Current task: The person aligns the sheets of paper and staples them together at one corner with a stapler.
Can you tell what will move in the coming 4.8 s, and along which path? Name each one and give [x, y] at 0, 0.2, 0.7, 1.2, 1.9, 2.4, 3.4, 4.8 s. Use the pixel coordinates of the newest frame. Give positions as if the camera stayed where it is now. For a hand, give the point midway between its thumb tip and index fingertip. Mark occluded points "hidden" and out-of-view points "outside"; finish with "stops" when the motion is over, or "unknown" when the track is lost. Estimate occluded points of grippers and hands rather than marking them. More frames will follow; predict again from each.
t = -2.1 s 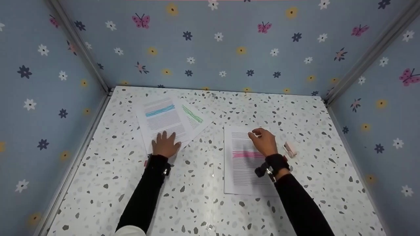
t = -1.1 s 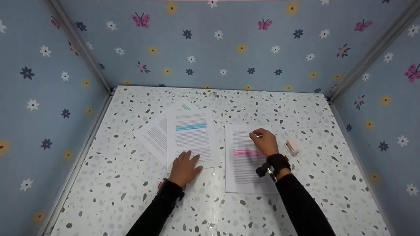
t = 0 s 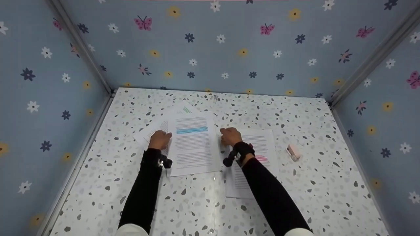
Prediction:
paper sheet with blue highlight: [193, 144] [194, 144] [196, 143] [194, 143] [195, 137] [214, 129] [247, 136] [254, 157]
left hand: [164, 132] [165, 132] [167, 130] [166, 136] [166, 130] [183, 123] [219, 126] [224, 150]
right hand: [217, 127] [216, 130] [214, 133] [211, 136] [215, 132] [233, 127] [266, 134] [275, 153]

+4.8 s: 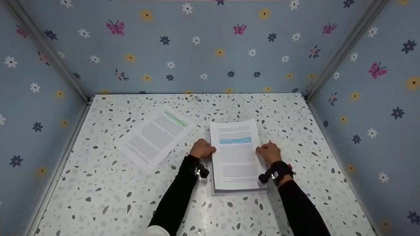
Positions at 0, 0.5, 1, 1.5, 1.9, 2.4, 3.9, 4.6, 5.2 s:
left hand: [207, 149] [208, 154] [208, 153] [207, 153] [207, 153] [207, 153] [204, 145] [203, 146] [187, 128]
right hand: [256, 148] [257, 150] [256, 152] [255, 152] [255, 152] [253, 149] [254, 148] [254, 147] [252, 138]

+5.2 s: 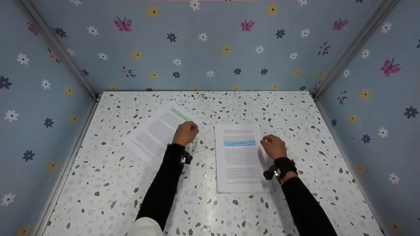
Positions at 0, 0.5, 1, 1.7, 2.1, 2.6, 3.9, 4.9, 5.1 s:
paper sheet with green highlight: [163, 134] [163, 134] [166, 134] [182, 148] [182, 148] [182, 148] stops
left hand: [193, 125] [162, 127] [164, 131] [179, 145] [174, 139] [153, 128] [153, 133] [153, 137] [153, 138]
right hand: [258, 136] [257, 133] [254, 133] [251, 136] [249, 132] [226, 122] [199, 135] [201, 138] [201, 138]

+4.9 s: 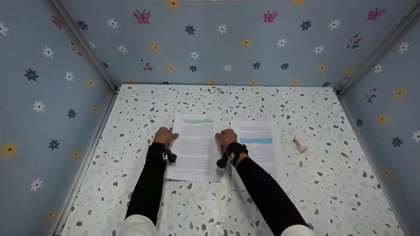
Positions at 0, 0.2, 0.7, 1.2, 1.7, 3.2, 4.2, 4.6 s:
paper sheet with green highlight: [196, 147] [195, 145] [201, 142] [217, 138] [237, 140] [257, 151] stops
left hand: [169, 130] [169, 131] [177, 129] [191, 123] [210, 125] [228, 138] [229, 141] [230, 142]
right hand: [216, 133] [217, 134] [224, 130] [239, 127] [256, 129] [275, 140] stops

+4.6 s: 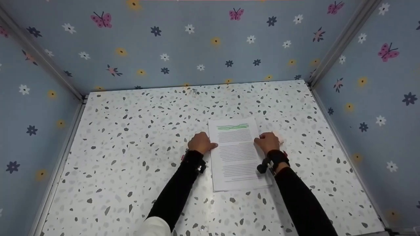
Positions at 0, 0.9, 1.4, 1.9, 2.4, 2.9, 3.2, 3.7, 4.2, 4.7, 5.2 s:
paper sheet with green highlight: [237, 153] [236, 154] [236, 153] [236, 153] [236, 153] [236, 153] [236, 153] [236, 153] [236, 153] [234, 154] [228, 151]
left hand: [208, 143] [208, 141] [208, 141] [204, 139] [202, 133] [203, 134] [204, 136] [204, 139] [203, 139] [206, 138] [203, 133]
right hand: [255, 139] [253, 136] [253, 136] [254, 135] [255, 137] [255, 136] [252, 136] [252, 136] [252, 135] [249, 133] [243, 131]

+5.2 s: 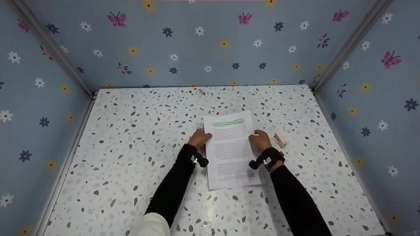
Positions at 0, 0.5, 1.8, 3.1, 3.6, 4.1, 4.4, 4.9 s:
paper sheet with green highlight: [232, 150] [237, 151] [239, 153] [238, 152] [232, 147] [218, 146] [215, 142] [213, 127]
left hand: [208, 131] [208, 136] [209, 135] [207, 132] [204, 129] [192, 126] [189, 123] [184, 110]
right hand: [247, 131] [252, 131] [256, 134] [254, 130] [246, 127] [233, 127] [228, 123] [225, 110]

